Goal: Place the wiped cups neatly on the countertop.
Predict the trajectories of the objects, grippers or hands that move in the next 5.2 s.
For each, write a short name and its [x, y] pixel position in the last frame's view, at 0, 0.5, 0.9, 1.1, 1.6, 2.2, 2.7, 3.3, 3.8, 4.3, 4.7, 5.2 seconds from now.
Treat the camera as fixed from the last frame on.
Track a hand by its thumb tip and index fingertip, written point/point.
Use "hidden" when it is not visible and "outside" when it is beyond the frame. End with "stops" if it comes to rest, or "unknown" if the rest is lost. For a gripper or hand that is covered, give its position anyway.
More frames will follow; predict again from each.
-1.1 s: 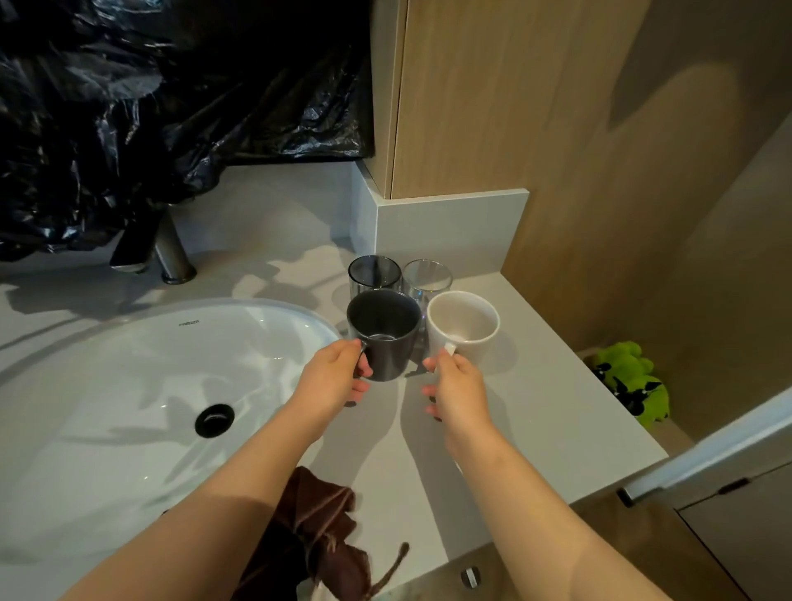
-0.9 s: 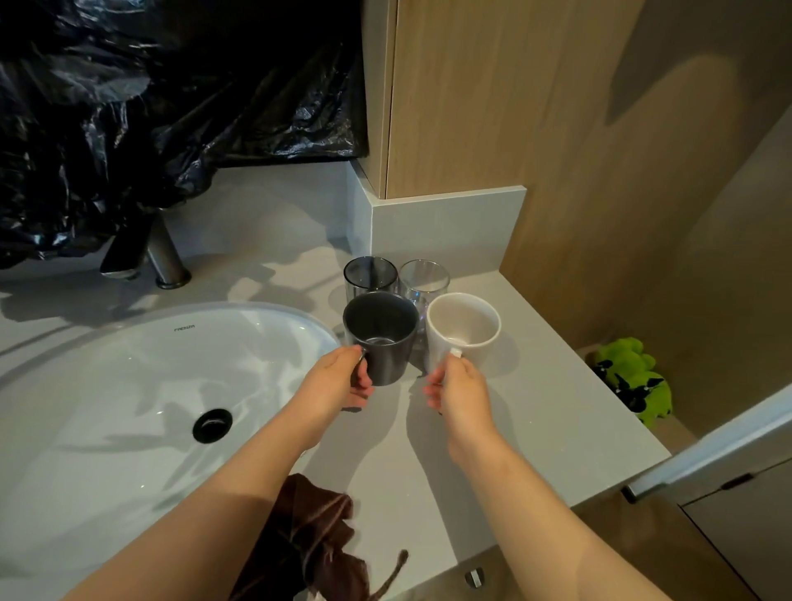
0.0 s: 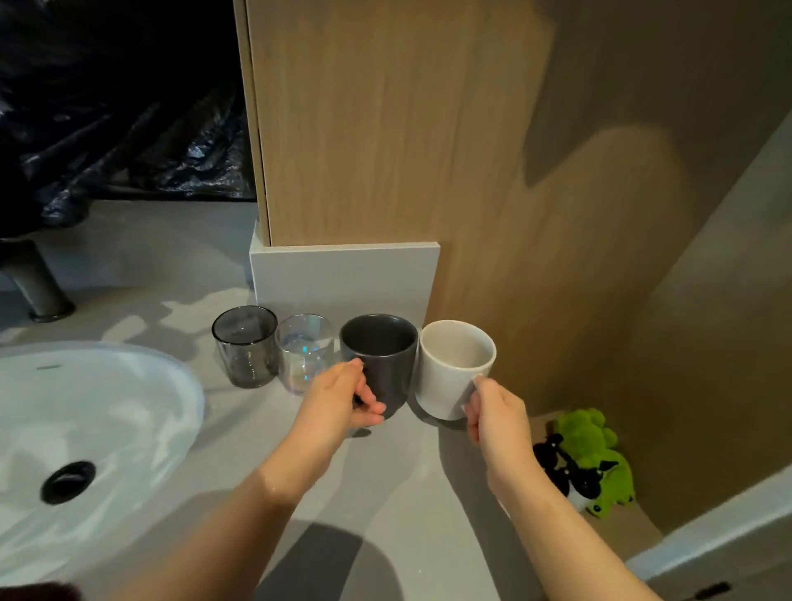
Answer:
dark grey mug: [379, 359] [374, 343] [366, 328] stops
white mug: [453, 367] [437, 345] [427, 329] [426, 326] stops
clear iridescent glass: [306, 352] [306, 352] [306, 352] [306, 352] [306, 352] [306, 352] [306, 352] [306, 352] [299, 342] [295, 336] stops
left hand: [355, 362]/[363, 392] [357, 363]/[373, 381] [354, 351]/[373, 367] [354, 347]/[371, 364] [359, 343]/[378, 361] [359, 342]/[373, 363] [352, 363]/[347, 362] [255, 365]/[217, 343] [257, 356]/[219, 322] [258, 361]/[226, 329] [262, 359]/[227, 316] [264, 355]/[223, 314]
right hand: [478, 376]/[473, 408] [456, 356]/[457, 383] [443, 343]/[444, 368] [440, 340]/[441, 365] [428, 338]/[426, 365] [428, 337]/[417, 359] [424, 338]/[423, 339] [291, 371]/[321, 357] [289, 357]/[321, 343] [297, 369]/[288, 341] [305, 362]/[296, 343] [303, 362]/[296, 341]

